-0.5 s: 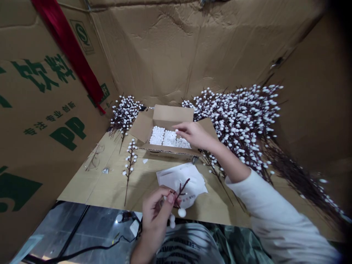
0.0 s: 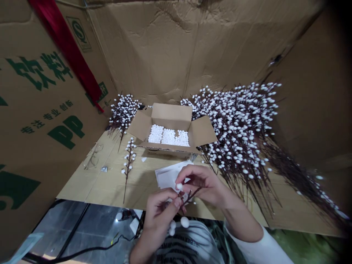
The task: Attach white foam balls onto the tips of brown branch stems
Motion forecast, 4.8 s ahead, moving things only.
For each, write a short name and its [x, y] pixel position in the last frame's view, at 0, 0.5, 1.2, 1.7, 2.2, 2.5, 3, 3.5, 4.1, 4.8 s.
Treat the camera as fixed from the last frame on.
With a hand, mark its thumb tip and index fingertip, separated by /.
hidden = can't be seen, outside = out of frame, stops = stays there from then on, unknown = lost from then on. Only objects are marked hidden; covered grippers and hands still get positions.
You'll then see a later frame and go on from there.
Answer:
brown branch stem with white foam balls: [179, 205] [180, 206] [181, 207] [179, 200] [179, 199] [179, 198] [181, 200] [181, 200] [165, 192] [156, 194]
white foam ball: [179, 186] [180, 194] [184, 198] [176, 189] [175, 188] [175, 188] [178, 189] [175, 189] [157, 187] [148, 191]
white foam ball: hidden hidden hidden [190, 183] [182, 188] [181, 190] [183, 191] [181, 189] [161, 184] [153, 188]
left hand: [181, 196]/[186, 212] [183, 197]/[184, 214] [185, 200]/[184, 215] [179, 192]/[182, 205] [177, 191]/[180, 203] [177, 191]/[180, 205] [180, 193]/[186, 202] [186, 197]/[183, 199] [168, 185]/[164, 189] [157, 187]/[156, 186]
right hand: [179, 189]/[177, 187] [180, 193]/[175, 196] [184, 197]/[178, 201] [190, 176]/[186, 182] [183, 191]/[183, 189] [182, 192]/[183, 195] [182, 194]/[182, 193] [180, 190]/[180, 187] [183, 126]/[177, 123] [167, 137]/[167, 133]

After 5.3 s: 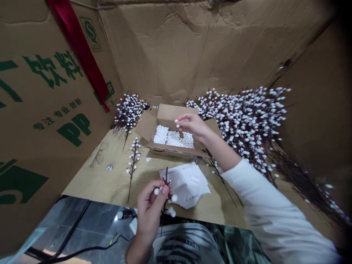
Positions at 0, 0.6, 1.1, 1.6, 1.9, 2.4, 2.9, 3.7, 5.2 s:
brown branch stem with white foam balls: [165, 195] [176, 194] [177, 195] [180, 196] [182, 200] [185, 206] [186, 207] [187, 207] [247, 172]
white foam ball: [157, 191] [166, 193] [167, 196] [170, 196] [172, 198] [174, 202] [176, 202] [176, 202] hidden
white foam ball: [161, 188] [171, 191] [171, 194] hidden hidden hidden hidden hidden hidden
white foam ball: [177, 122] [186, 184] [186, 188] [187, 190] [190, 195] [192, 201] [194, 203] [195, 203] hidden
white foam ball: [178, 126] [189, 192] [189, 194] [190, 196] [205, 187] [191, 187] [190, 191] [191, 194] hidden
left hand: [166, 186]/[167, 187] [179, 188]/[178, 190] [179, 189]/[183, 194] [182, 190]/[185, 194] [184, 194]/[187, 200] [186, 198]/[188, 211] [189, 199]/[189, 210] [191, 199]/[191, 212] [202, 195]/[193, 162]
right hand: [177, 124]/[175, 124] [186, 188]/[185, 183] [186, 189]/[181, 188] [187, 192]/[184, 191] [205, 177]/[199, 182] [192, 187]/[192, 184] [190, 188]/[185, 189] [191, 193]/[188, 193] [239, 201]/[229, 198]

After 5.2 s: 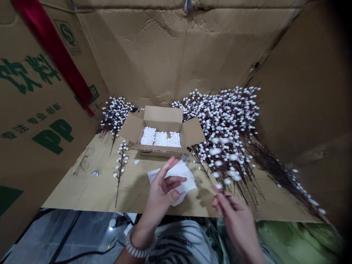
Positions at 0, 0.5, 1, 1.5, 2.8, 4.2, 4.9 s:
brown branch stem with white foam balls: [224, 165] [232, 154] hidden hidden hidden hidden hidden
bare brown branch stem: hidden hidden hidden [330, 157] [168, 156] [170, 157] [175, 158]
small white glue applicator strip: hidden hidden hidden hidden [185, 177] [181, 182] [180, 183]
left hand: [180, 190]/[174, 160] [175, 184]/[176, 179] [180, 185]/[178, 181] [182, 185]/[184, 183] [159, 189]/[158, 187] [163, 190]/[161, 187] [167, 192]/[166, 188]
right hand: [218, 193]/[211, 191] [247, 165]/[249, 171] [288, 182]/[292, 186] [314, 180]/[307, 180] [187, 177]/[185, 181] [186, 185]/[186, 186] [185, 185]/[181, 184]

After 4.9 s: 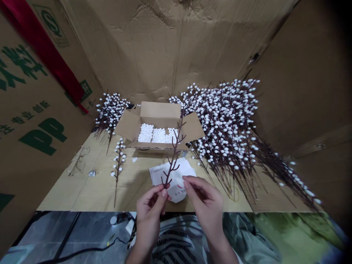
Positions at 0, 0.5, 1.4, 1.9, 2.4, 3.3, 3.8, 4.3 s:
small white glue applicator strip: [179, 180] [177, 182] [193, 164] [188, 159] [195, 142] [198, 140] [196, 141] [203, 130]
left hand: [166, 190]/[165, 186] [166, 190]/[164, 187] [165, 191]/[165, 191] stops
right hand: [185, 182]/[181, 182] [187, 188]/[181, 185] [201, 170]/[195, 169] [197, 164]/[191, 162] [201, 146]/[199, 142] [208, 146]/[201, 142] [206, 145]/[200, 141] [211, 136]/[206, 132]

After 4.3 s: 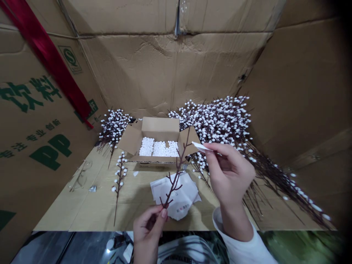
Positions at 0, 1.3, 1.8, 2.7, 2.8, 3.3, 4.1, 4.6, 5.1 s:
small white glue applicator strip: [199, 146] [203, 151] [195, 157] [184, 182] [184, 183] [184, 190] [186, 197] [183, 205] [180, 196]
right hand: [207, 151]/[201, 148] [211, 158]/[207, 152] [207, 165]/[198, 162] [196, 190]/[185, 188] [196, 191]/[187, 188] [197, 199]/[188, 192] [196, 201]/[188, 199] [193, 208]/[185, 207] [187, 199]/[183, 198]

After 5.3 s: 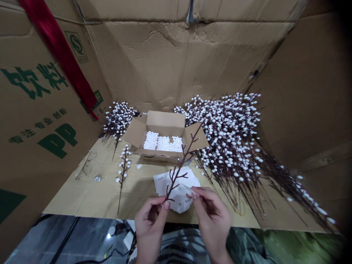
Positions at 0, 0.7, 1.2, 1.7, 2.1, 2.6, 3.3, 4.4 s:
bare brown branch stem: [181, 164] [172, 155] [173, 160] [171, 158] [171, 158] [172, 161] [173, 162] [175, 163]
small white glue applicator strip: [186, 190] [188, 178] [191, 178] [195, 177] [196, 174] [192, 155] [190, 156] [187, 165]
left hand: [169, 203]/[168, 201] [161, 200]/[161, 196] [166, 199]/[162, 195] [163, 199]/[160, 196] stops
right hand: [193, 193]/[190, 192] [195, 180]/[191, 181] [197, 177]/[196, 178] [201, 178]/[199, 175] [202, 175]/[200, 173] [202, 159]/[198, 156] [200, 160]/[196, 159] [198, 168]/[190, 167]

